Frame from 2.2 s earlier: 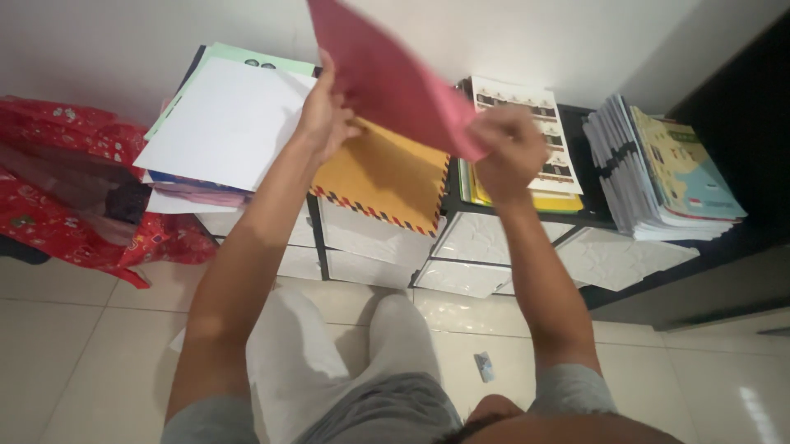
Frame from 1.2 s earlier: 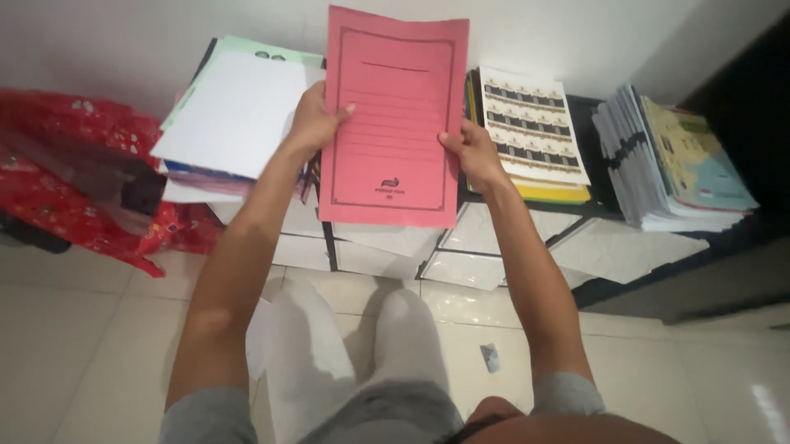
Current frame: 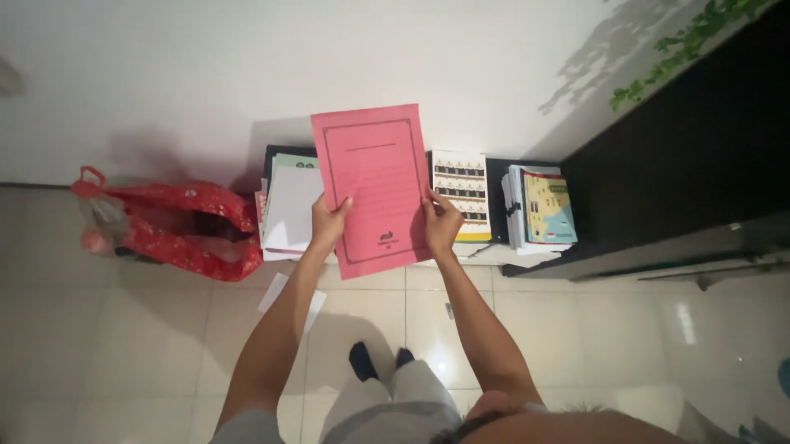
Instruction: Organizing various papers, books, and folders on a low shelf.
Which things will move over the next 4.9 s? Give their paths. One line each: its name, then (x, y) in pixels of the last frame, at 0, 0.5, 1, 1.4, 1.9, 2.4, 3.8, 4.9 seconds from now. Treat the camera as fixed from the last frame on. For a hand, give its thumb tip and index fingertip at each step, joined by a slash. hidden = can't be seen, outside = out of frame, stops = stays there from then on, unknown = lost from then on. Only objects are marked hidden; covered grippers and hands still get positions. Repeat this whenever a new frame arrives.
pink paper folder: (373, 189) (379, 182) (341, 164) (356, 159) (364, 175) (333, 187) (287, 215) (326, 223)
yellow envelope with striped border: (402, 208) (402, 208) (402, 208) (402, 208) (402, 208) (402, 208) (389, 212) (316, 170)
left hand: (352, 200)/(345, 191) (343, 193)/(346, 189) (349, 192)/(352, 184) (336, 174)/(337, 164) (332, 174)/(337, 164) (304, 188)/(300, 184) (254, 223)/(246, 208) (298, 229)/(294, 215)
right hand: (424, 198)/(430, 191) (351, 226)/(350, 224) (311, 227)/(315, 222) (390, 175)/(388, 174) (406, 180)/(390, 178) (374, 203)/(370, 199) (412, 257)/(416, 254) (351, 235)/(353, 234)

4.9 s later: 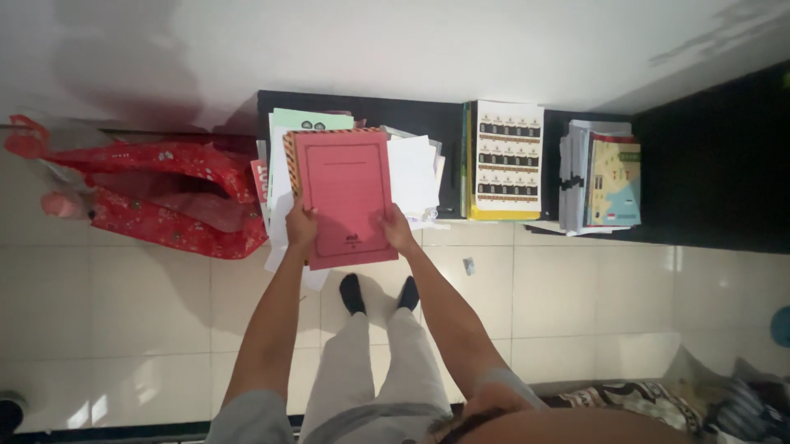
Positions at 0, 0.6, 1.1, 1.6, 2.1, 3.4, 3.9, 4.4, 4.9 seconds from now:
pink paper folder: (347, 199) (355, 175) (335, 174) (337, 170) (343, 166) (501, 173) (500, 169) (507, 161) (507, 161)
yellow envelope with striped border: (333, 133) (352, 105) (340, 132) (327, 158) (338, 111) hidden hidden hidden hidden
left hand: (315, 208)/(309, 190) (318, 177)/(294, 164) (299, 180)/(279, 168) (293, 176)/(278, 165) (298, 171)/(284, 159) (472, 198)/(468, 199) (466, 193)/(464, 186) (429, 196)/(427, 184) (295, 204)/(257, 191)
right hand: (378, 214)/(379, 210) (382, 182)/(382, 175) (358, 174)/(359, 161) (359, 176)/(358, 164) (369, 172)/(374, 160) (540, 195)/(546, 188) (533, 193)/(543, 181) (501, 199)/(511, 184) (387, 227)/(383, 230)

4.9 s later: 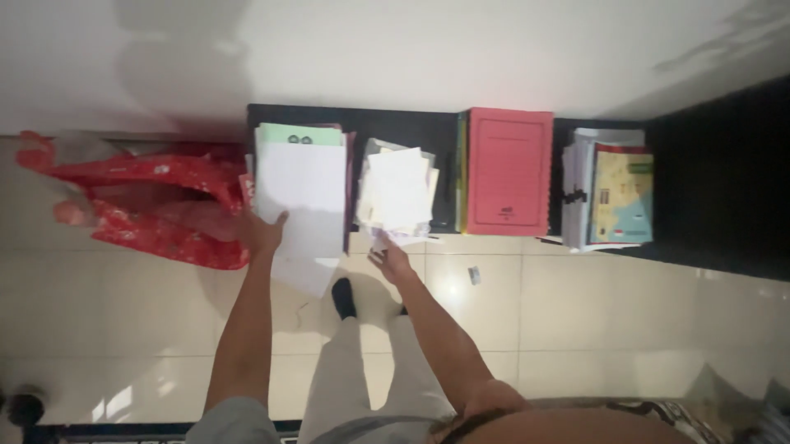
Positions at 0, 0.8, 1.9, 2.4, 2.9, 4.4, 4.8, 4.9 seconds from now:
stack of blank white and green sheets: (301, 196) (301, 196) (316, 188) (335, 187) (392, 159) (376, 165) stops
pile of small loose papers: (397, 190) (395, 152) (405, 153) (405, 153) hidden hidden hidden hidden
white bound report with green emblem: hidden hidden (113, 172) (113, 172) (113, 172) (271, 187) (272, 189) (279, 190)
left hand: (284, 211)/(244, 199) (283, 217)/(243, 192) (277, 220)/(271, 200) (279, 220)/(258, 196) (273, 223)/(261, 192) (275, 223)/(265, 194) stops
right hand: (381, 234)/(378, 237) (387, 199)/(385, 200) (357, 204)/(360, 198) (374, 204)/(384, 192) (426, 186)/(441, 174) (338, 221)/(347, 212) (331, 222)/(349, 196) (332, 223)/(350, 203)

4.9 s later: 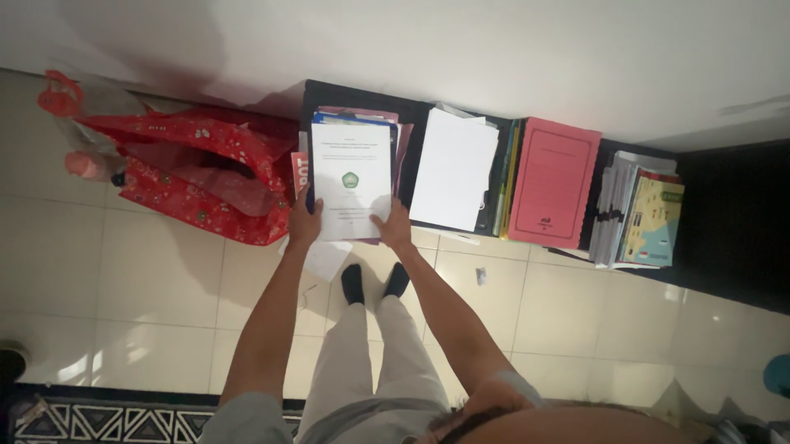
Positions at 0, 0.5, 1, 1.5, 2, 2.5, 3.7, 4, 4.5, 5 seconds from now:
white bound report with green emblem: (352, 180) (405, 164) (459, 175) (479, 129) stops
blue SiDU paper ream: hidden (339, 177) (348, 179) (348, 180) (403, 171) (458, 198) (450, 198) (450, 201) (454, 204) (462, 217)
stack of pink folders and papers with HOTSPOT card: (300, 170) (300, 170) (300, 170) (300, 170) (300, 170) (300, 170) (348, 174) (353, 173) (361, 168) (368, 171)
left hand: (321, 199)/(307, 181) (323, 199)/(306, 187) (329, 194)/(314, 189) (340, 194)/(314, 174) (383, 188)/(364, 166) (354, 184)/(334, 169) (345, 203)/(307, 195) (348, 206)/(316, 186) (352, 192)/(339, 185) (351, 178)/(349, 175)
right hand: (372, 215)/(392, 198) (437, 197)/(444, 186) (472, 210)/(480, 205) (407, 226)/(410, 222) (434, 210)/(424, 206) (478, 233)/(479, 223) (471, 234)/(475, 224) (470, 236)/(473, 222) (474, 243)/(476, 225) (482, 253)/(483, 234)

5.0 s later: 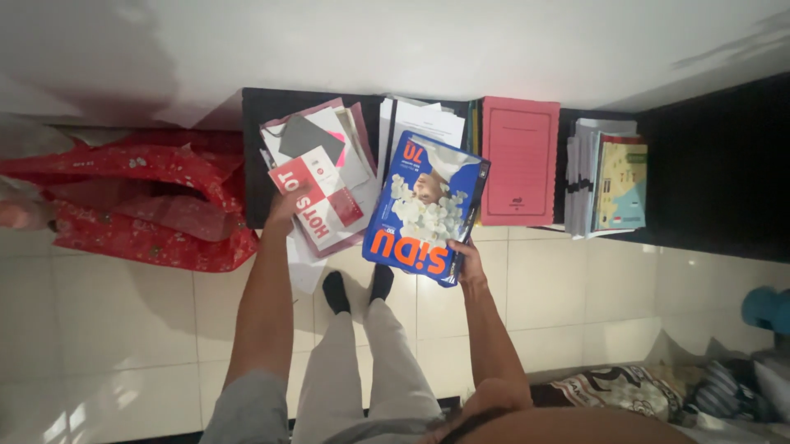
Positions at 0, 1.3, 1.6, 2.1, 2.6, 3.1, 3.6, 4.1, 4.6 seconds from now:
blue SiDU paper ream: (426, 207) (481, 231) (507, 243) (508, 229) (429, 219) (368, 253) (352, 239) (326, 172) (318, 187)
stack of pink folders and papers with HOTSPOT card: (320, 176) (354, 157) (420, 152) stops
left hand: (307, 186)/(306, 182) (324, 173)/(319, 154) (396, 160)/(394, 148) (403, 161)/(371, 136) (433, 201)/(441, 142) (374, 248)/(370, 200) (329, 236)/(324, 212) (289, 189)/(276, 168) (297, 198)/(285, 180)
right hand: (450, 241)/(450, 221) (496, 274)/(493, 251) (519, 288)/(519, 267) (522, 274)/(525, 249) (465, 229)/(459, 193) (411, 228)/(386, 194) (417, 162)/(385, 187) (352, 197)/(359, 172) (343, 197)/(346, 173)

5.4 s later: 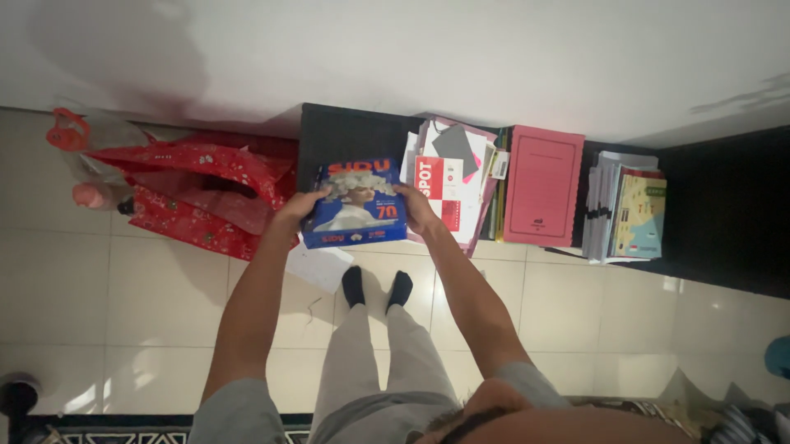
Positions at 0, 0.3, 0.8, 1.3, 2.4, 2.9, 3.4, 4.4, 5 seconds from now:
blue SiDU paper ream: (355, 205) (353, 209) (356, 183) (352, 170) (345, 166) stops
stack of pink folders and papers with HOTSPOT card: (453, 183) (453, 183) (453, 183) (453, 183) (453, 183) (453, 183) (476, 180) (501, 182) (489, 186)
left hand: (330, 187)/(323, 197) (326, 189)/(323, 194) (324, 178)/(328, 186) (327, 185)/(316, 161) (306, 213)/(301, 185) (346, 216)/(332, 188) (416, 211)/(415, 191) (437, 208)/(423, 198) (417, 193)/(413, 196)
right hand: (396, 185)/(391, 185) (399, 189)/(392, 194) (389, 184)/(392, 177) (372, 202)/(388, 166) (375, 219)/(380, 185) (406, 214)/(417, 199) (447, 217)/(470, 208) (454, 219)/(478, 206) (450, 222)/(479, 205)

